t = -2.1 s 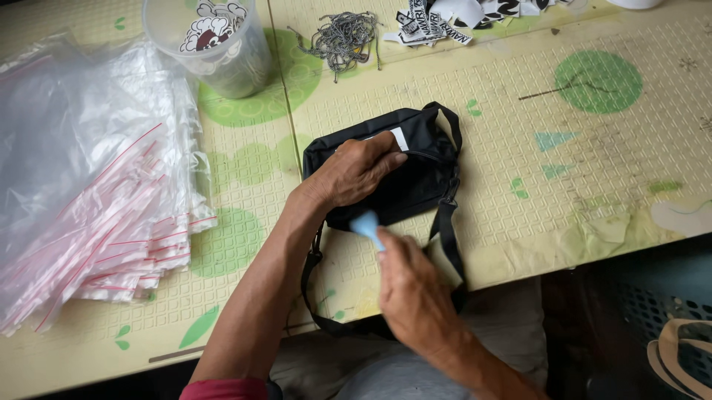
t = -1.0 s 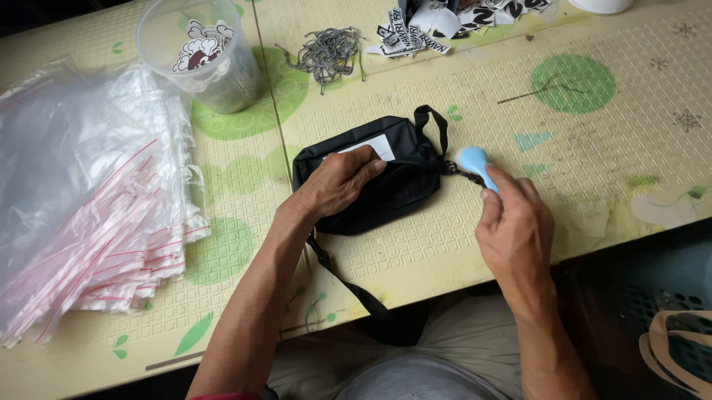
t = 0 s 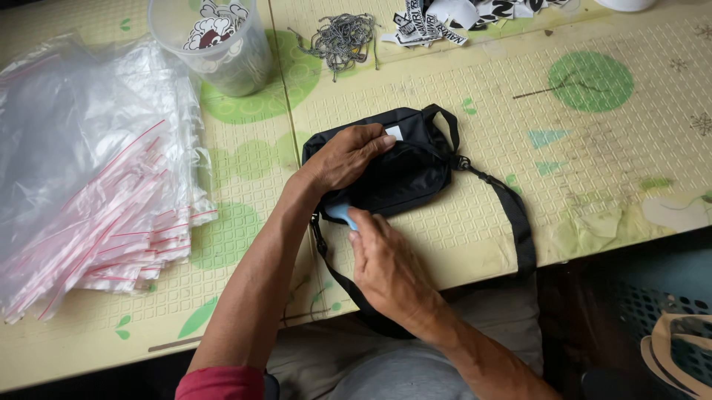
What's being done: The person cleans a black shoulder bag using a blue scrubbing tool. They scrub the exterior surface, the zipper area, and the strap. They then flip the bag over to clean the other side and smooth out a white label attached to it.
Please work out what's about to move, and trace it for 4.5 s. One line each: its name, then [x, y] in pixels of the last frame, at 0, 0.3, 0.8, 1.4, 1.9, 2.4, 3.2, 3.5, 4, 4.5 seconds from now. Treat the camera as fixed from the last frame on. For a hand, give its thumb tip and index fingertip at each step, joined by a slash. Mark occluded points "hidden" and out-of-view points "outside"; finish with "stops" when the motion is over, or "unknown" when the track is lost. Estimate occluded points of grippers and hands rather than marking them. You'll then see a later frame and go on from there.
light blue scrubbing brush: [347, 217] [433, 203] [459, 228] [318, 207] [298, 229] [312, 230] [478, 183] [550, 205] [538, 182] [568, 149]
left hand: [388, 138]/[383, 157] [387, 138]/[383, 159] [338, 183]/[323, 166] [286, 202]/[318, 180] [278, 181]/[318, 180] [284, 179]/[319, 183] [401, 217]/[387, 190] [399, 214]/[380, 198] [399, 212]/[386, 195] [411, 213]/[388, 190]
right hand: [355, 231]/[345, 211] [449, 229]/[437, 206] [468, 254]/[464, 223] [340, 229]/[322, 211] [314, 246]/[297, 230] [328, 250]/[310, 226] [491, 205]/[482, 180] [570, 228]/[556, 198] [555, 207]/[547, 174] [490, 213]/[509, 187]

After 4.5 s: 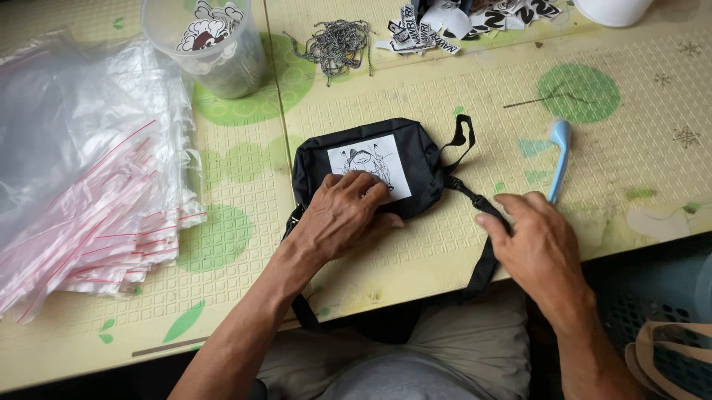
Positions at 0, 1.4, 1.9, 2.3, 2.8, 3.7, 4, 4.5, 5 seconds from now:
black shoulder bag with white label: [368, 174] [368, 171] [365, 172] [368, 171] [365, 169] [367, 164] [365, 161] [361, 160] [366, 157]
left hand: [402, 221]/[379, 197] [381, 167]/[369, 177] [375, 155]/[355, 173] [366, 135]/[364, 176] [364, 137]/[363, 177] [382, 196]/[366, 187] [391, 198]/[373, 173] [384, 190]/[373, 175] [384, 192]/[376, 176]
right hand: [480, 221]/[499, 197] [357, 223]/[360, 202] [305, 216]/[301, 214] [312, 213]/[302, 213] [336, 229]/[332, 228] [404, 188]/[404, 162] [414, 165]/[410, 149] [391, 195]/[398, 148] [416, 164]/[429, 132]

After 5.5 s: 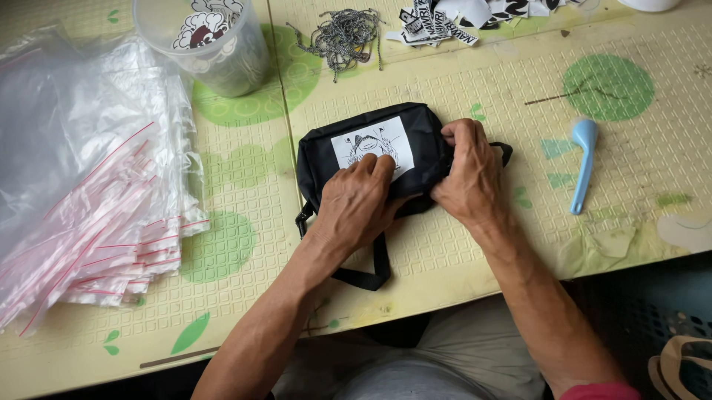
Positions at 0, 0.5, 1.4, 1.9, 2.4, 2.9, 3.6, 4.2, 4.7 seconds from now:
left hand: [396, 199]/[386, 179] [394, 191]/[381, 175] [391, 192]/[393, 177] [395, 181]/[399, 180] [388, 208]/[390, 178] [378, 207]/[386, 181] [381, 197]/[381, 186] [377, 204]/[376, 186] [386, 194]/[386, 184]
right hand: [431, 169]/[443, 132] [429, 173]/[437, 134] [438, 170]/[448, 131] [439, 158]/[451, 125] [429, 201]/[437, 198] [442, 194]/[464, 182] [418, 202]/[428, 190] [448, 155]/[432, 126] [400, 209]/[399, 206]

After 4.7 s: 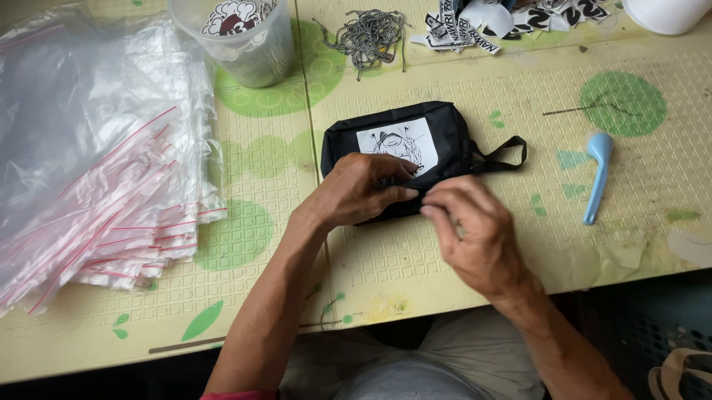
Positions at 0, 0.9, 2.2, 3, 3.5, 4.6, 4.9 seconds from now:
left hand: [411, 191]/[411, 182] [388, 134]/[414, 170] [389, 223]/[385, 220] [415, 192]/[406, 186] [403, 187]/[392, 188] [427, 199]/[427, 197] [430, 201]/[428, 202]
right hand: [425, 207]/[424, 203] [367, 231]/[385, 228] [429, 212]/[439, 217] [454, 188]/[464, 195] [425, 206]/[435, 192] [460, 191]/[461, 187] [461, 189]/[478, 174]

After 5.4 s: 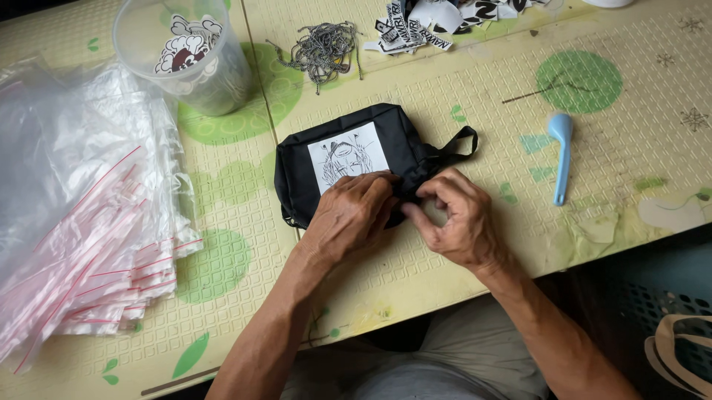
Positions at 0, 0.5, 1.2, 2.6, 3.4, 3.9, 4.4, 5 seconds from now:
black shoulder bag with white label: [350, 166] [348, 171] [354, 174] [359, 179] stops
short gray string: hidden hidden hidden hidden [331, 13] outside [321, 47] [341, 105]
left hand: [394, 199]/[388, 198] [395, 203]/[395, 200] [380, 192]/[372, 163] [391, 193]/[355, 141] [384, 185]/[349, 133] [326, 97]/[318, 111] [304, 86]/[298, 80] [333, 102]/[317, 102]
right hand: [407, 205]/[420, 195] [419, 196]/[426, 200] [380, 176]/[387, 141] [380, 42]/[376, 46] [347, 5]/[348, 10] outside [357, 28]/[356, 33] [356, 110]/[355, 116]

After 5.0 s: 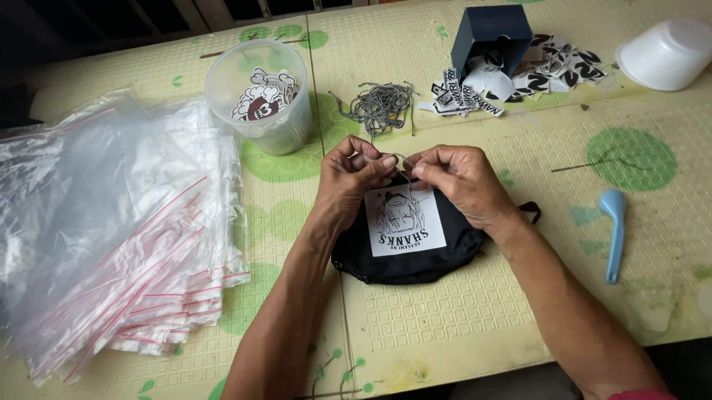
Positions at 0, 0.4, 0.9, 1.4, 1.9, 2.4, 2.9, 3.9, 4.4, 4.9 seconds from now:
black shoulder bag with white label: [407, 227] [407, 227] [407, 227] [407, 227] [407, 227] [407, 227] [403, 219] [399, 217] stops
short gray string: [399, 162] [407, 171] [405, 170] [408, 174] [404, 168] [421, 173] [502, 242] [479, 250] [486, 254] [490, 245]
left hand: [392, 159]/[376, 156] [394, 154]/[377, 156] [408, 160]/[391, 165] [401, 171]/[386, 170] [402, 167]/[382, 168] [414, 169]/[403, 166] [475, 271]/[480, 240] [467, 265]/[473, 252] [475, 252]/[476, 251] [486, 251]/[484, 249]
right hand: [414, 169]/[412, 173] [424, 160]/[417, 168] [407, 167]/[412, 168] [412, 174]/[415, 174] [403, 176]/[404, 163] [426, 167]/[427, 173] [512, 242]/[511, 243] [488, 250]/[484, 252] [497, 252]/[494, 252] [491, 249]/[486, 245]

